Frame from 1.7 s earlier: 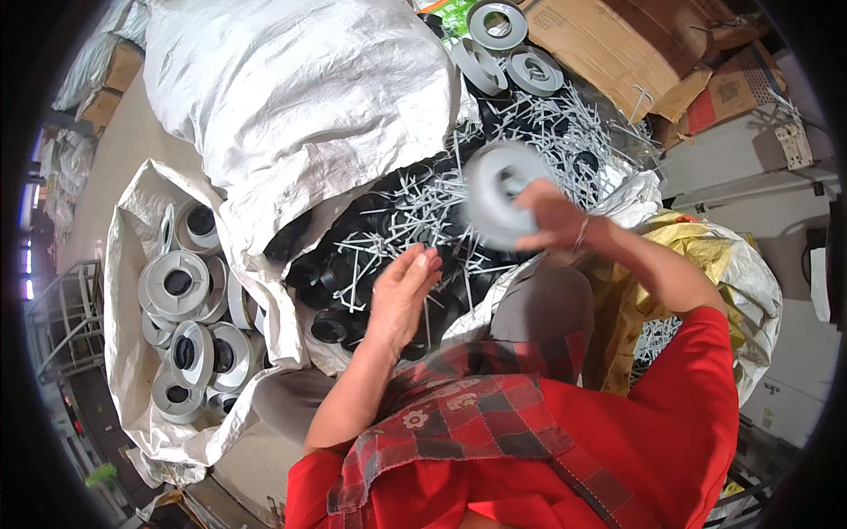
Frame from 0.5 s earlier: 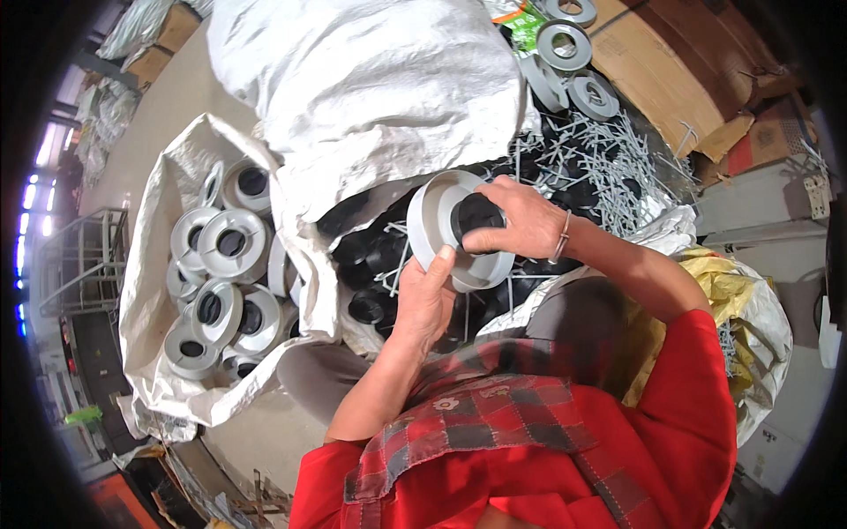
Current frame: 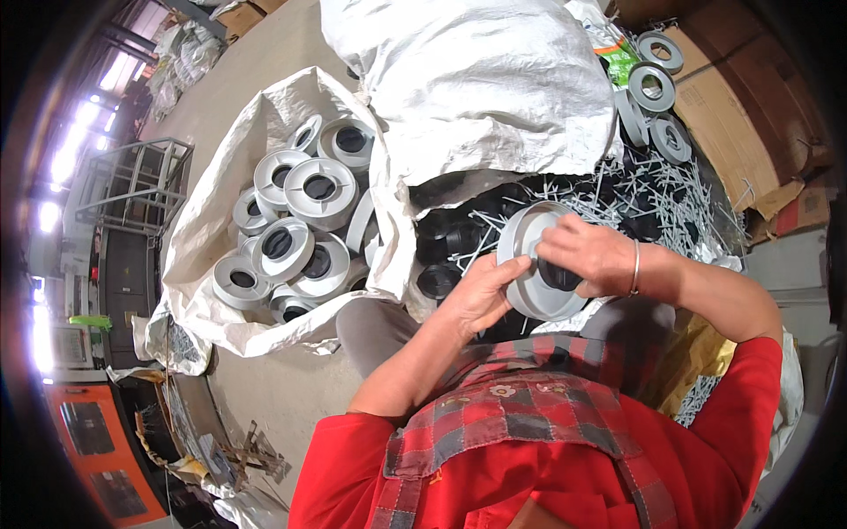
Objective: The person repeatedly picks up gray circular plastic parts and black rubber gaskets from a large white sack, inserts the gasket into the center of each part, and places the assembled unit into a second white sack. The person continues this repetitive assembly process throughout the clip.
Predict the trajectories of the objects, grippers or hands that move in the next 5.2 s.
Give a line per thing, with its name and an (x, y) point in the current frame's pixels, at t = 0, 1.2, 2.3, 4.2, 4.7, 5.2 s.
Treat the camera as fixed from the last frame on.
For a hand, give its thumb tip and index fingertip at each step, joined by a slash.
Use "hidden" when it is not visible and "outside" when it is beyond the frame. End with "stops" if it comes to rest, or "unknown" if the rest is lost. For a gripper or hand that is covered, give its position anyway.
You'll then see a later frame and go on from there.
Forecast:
gray plastic disc: (544, 261) (324, 117) stops
gray plastic disc: hidden (501, 251) (519, 238) (345, 154) stops
black rubber gasket: hidden hidden (533, 237) (346, 152) stops
gray plastic disc: (651, 87) (651, 87) (651, 87) (561, 294) (490, 291) (492, 277)
left hand: (524, 257)/(536, 252) (505, 238)/(505, 243) (523, 250)/(527, 235) (524, 284)/(533, 286) (509, 288)/(499, 290) (516, 296)/(487, 259)
right hand: (570, 276)/(544, 248) (632, 229)/(634, 216) (544, 252)/(553, 234) (558, 271)/(550, 250) (438, 198)/(451, 171) (513, 209)/(521, 202)

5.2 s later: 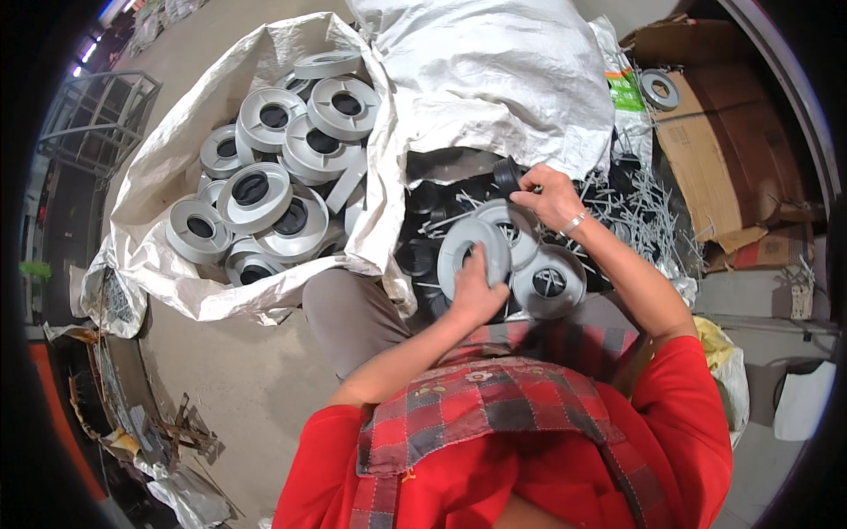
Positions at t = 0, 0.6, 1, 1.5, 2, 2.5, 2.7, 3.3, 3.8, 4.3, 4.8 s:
gray plastic disc: (474, 261) (460, 255) (435, 226) (208, 170) stops
black rubber gasket: (508, 177) (476, 259) (457, 237) (205, 167) stops
gray plastic disc: (510, 231) (510, 231) (510, 231) (485, 228) (373, 214) (433, 228) (449, 255) (456, 273) (464, 294) (470, 296) (453, 294)
black rubber gasket: hidden hidden hidden hidden (429, 194) (449, 223) (466, 258) (474, 280) (478, 296) (483, 302) (467, 294)
left hand: (497, 283)/(473, 242) (449, 255)/(458, 244) (449, 261)/(438, 241) (387, 225)/(368, 201) (374, 212)/(376, 210) (419, 230)/(426, 221) (425, 240)/(440, 242) (439, 262)/(444, 263) (433, 256)/(449, 258) (438, 273)/(454, 271) (415, 250)/(439, 256)
right hand: (516, 197)/(524, 192) (488, 288)/(473, 232) (466, 220)/(460, 259) (515, 209)/(519, 214) (434, 191)/(449, 185) (449, 249)/(454, 201) (479, 278)/(450, 229) (482, 299)/(461, 249) (499, 308)/(452, 271) (499, 304)/(454, 302) (488, 290)/(455, 274)

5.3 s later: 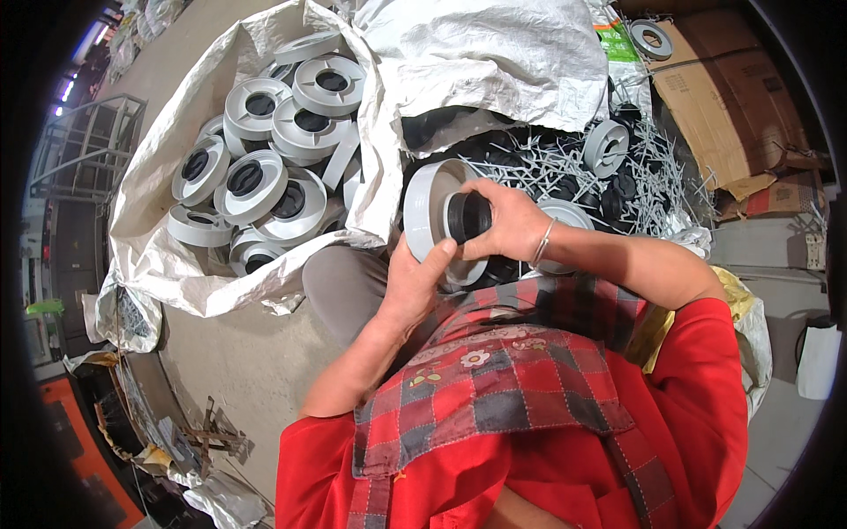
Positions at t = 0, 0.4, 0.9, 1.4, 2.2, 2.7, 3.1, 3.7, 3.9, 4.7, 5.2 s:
gray plastic disc: (443, 222) (442, 222) (439, 214) (437, 214) (195, 180) (195, 180) (195, 180) (195, 180) (195, 180) (195, 180) hidden
black rubber gasket: (467, 217) (461, 218) (466, 216) (459, 210) (192, 180) (192, 180) (192, 180) (192, 180) (192, 180) (192, 180) hidden
gray plastic disc: (564, 227) (564, 227) (564, 227) (564, 227) (497, 207) (393, 195) (437, 187) (452, 225) (439, 216) (426, 199) (195, 181)
black rubber gasket: hidden hidden hidden hidden hidden (440, 144) (458, 183) (471, 222) (463, 205) (455, 200) (193, 181)
left hand: (450, 240)/(445, 215) (425, 225)/(431, 209) (458, 255)/(451, 226) (448, 241)/(440, 218) (408, 211)/(398, 208) (395, 196)/(397, 192) (412, 189)/(424, 182) (431, 219)/(445, 209) (434, 229)/(439, 211) (436, 235)/(431, 214) (410, 166)/(359, 130)
right hand: (469, 251)/(466, 196) (469, 241)/(465, 183) (463, 242)/(463, 193) (459, 226)/(478, 233) (509, 201)/(517, 177) (437, 143)/(447, 130) (449, 194)/(458, 154) (496, 247)/(452, 205) (468, 242)/(459, 186) (454, 235)/(451, 172) (465, 221)/(471, 236)

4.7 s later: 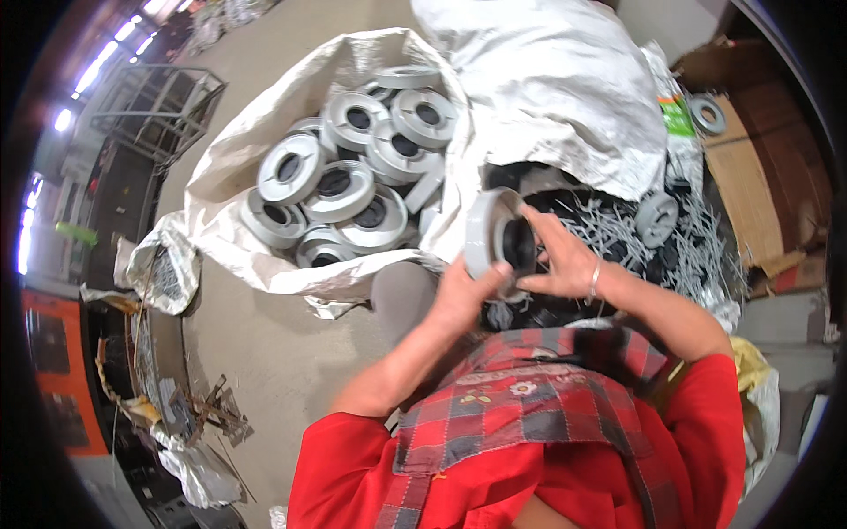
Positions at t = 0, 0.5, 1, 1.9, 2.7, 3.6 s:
gray plastic disc: (495, 238) (282, 169) (282, 169) (282, 169) (282, 169) hidden
black rubber gasket: (519, 245) (280, 168) (280, 168) (280, 168) (280, 168) hidden
open white woven sack: (341, 172) (341, 172) (341, 172) (306, 115) (273, 153) (220, 19)
left hand: (508, 266)/(504, 249) (497, 203)/(456, 162) (495, 237)/(498, 274) (449, 206)/(459, 217) (229, 298)/(228, 322) (100, 96)/(107, 94)
right hand: (520, 270)/(528, 215) (526, 263)/(528, 278) (563, 330)/(557, 323) (588, 241)/(583, 248) (386, 128)/(405, 128) outside

